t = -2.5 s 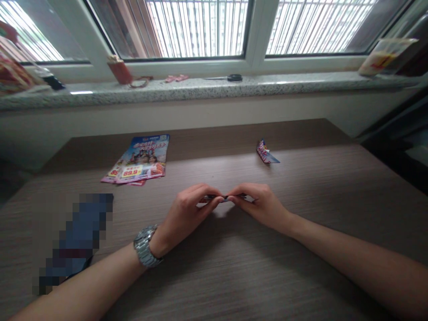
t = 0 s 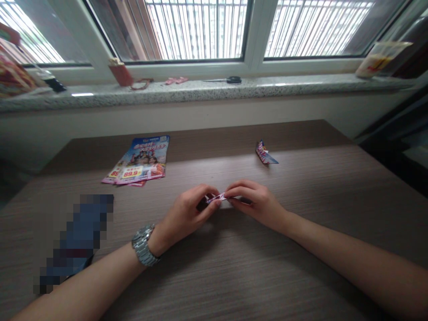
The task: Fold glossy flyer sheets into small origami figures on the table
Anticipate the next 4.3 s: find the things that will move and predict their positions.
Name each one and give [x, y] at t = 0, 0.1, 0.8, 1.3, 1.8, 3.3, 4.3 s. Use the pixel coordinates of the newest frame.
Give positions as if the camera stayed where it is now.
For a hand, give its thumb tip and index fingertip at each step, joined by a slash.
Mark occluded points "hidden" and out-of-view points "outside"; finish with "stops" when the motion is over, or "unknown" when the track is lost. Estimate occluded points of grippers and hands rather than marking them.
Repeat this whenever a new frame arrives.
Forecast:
folded flyer paper boat: [221, 197] [221, 198] [217, 182] [224, 190] [226, 191] [224, 189] [225, 194]
left hand: [220, 202]/[221, 198] [220, 203]/[222, 199] [212, 191]/[215, 180] [221, 202]/[227, 189] [222, 202]/[229, 192] [219, 202]/[221, 190] [214, 205]/[223, 188]
right hand: [231, 200]/[224, 200] [230, 200]/[225, 200] [232, 196]/[229, 193] [229, 200]/[226, 194] [228, 200]/[227, 197] [226, 202]/[234, 182] [230, 210]/[233, 193]

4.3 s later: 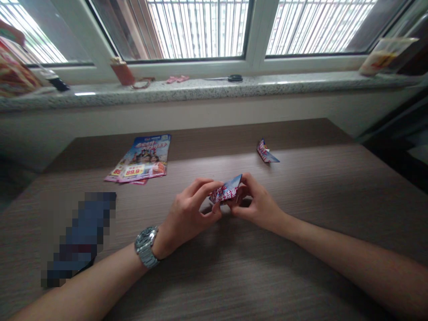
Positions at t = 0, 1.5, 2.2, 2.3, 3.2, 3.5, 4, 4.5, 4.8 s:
folded flyer paper boat: [225, 192] [225, 191] [224, 187] [223, 187] [224, 187] [224, 187] [219, 185] [219, 185] [220, 182]
left hand: [214, 203]/[224, 186] [219, 200]/[222, 185] [213, 195]/[218, 184] [212, 196]/[218, 186] [209, 191]/[212, 187] [210, 191]/[212, 188] [208, 190]/[210, 186] [207, 190]/[210, 186] [206, 189]/[207, 185]
right hand: [230, 208]/[234, 191] [230, 204]/[234, 188] [234, 194]/[235, 177] [235, 193]/[234, 182] [239, 189]/[237, 183] [238, 189]/[237, 183] [262, 160]/[263, 156] [265, 158]/[269, 155] [264, 159]/[266, 159]

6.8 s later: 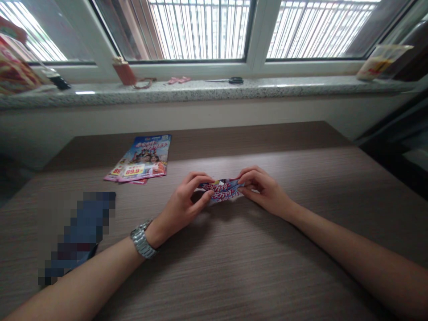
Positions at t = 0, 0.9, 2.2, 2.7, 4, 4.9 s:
left hand: [212, 193]/[215, 184] [217, 203]/[222, 186] [218, 204]/[221, 190] [219, 205]/[221, 191] [218, 205]/[221, 192] [215, 197]/[218, 188]
right hand: [241, 190]/[241, 186] [234, 205]/[228, 185] [234, 204]/[230, 189] stops

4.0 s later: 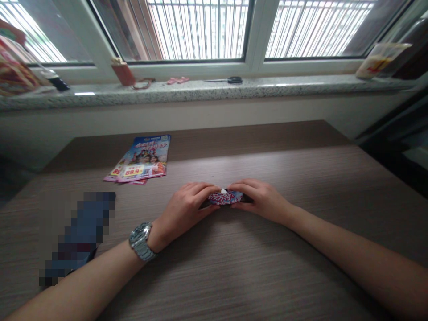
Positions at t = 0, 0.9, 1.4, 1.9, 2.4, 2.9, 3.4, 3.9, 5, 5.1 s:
folded flyer paper boat: [224, 192] [223, 189] [223, 190] [224, 190] [221, 185] [215, 186] [219, 184] [213, 181] [217, 184] [218, 184]
folded flyer paper boat: [225, 199] [226, 196] [225, 195] [227, 195] [229, 189] [234, 184] [227, 200] [226, 197] [223, 200] [223, 200]
left hand: [218, 205]/[220, 192] [215, 197]/[217, 188] [215, 199]/[218, 189] [214, 198]/[216, 188] [214, 197]/[214, 180] [208, 188]/[209, 188] [207, 190]/[214, 183] [205, 188]/[211, 182] [211, 187]/[213, 188] [211, 188]/[213, 188]
right hand: [233, 205]/[228, 192] [234, 203]/[228, 190] [235, 198]/[228, 188] [237, 194]/[231, 188] [241, 184]/[237, 178] [246, 179]/[241, 176] [238, 193]/[234, 190] [235, 203]/[229, 189] stops

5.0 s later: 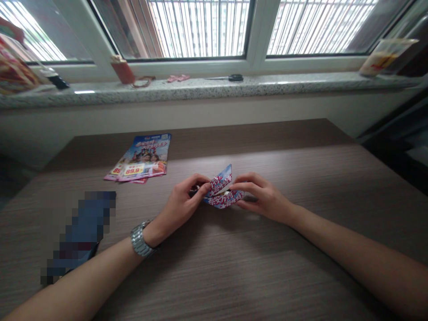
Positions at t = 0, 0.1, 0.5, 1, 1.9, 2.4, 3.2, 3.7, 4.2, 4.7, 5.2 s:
folded flyer paper boat: [218, 183] [219, 184] [221, 185] [223, 186] [221, 187] [221, 188] [223, 188] stops
left hand: [211, 186]/[214, 187] [212, 187]/[214, 187] [214, 190]/[216, 188] [215, 192]/[217, 189] [221, 207]/[221, 185] [220, 208]/[221, 186] [216, 205]/[222, 184] [216, 204]/[223, 187] stops
right hand: [237, 203]/[229, 190] [238, 203]/[230, 190] [237, 203]/[230, 191] [237, 203]/[229, 191] [235, 201]/[228, 181] [234, 202]/[226, 181] [234, 205]/[228, 185] [235, 206]/[228, 186] stops

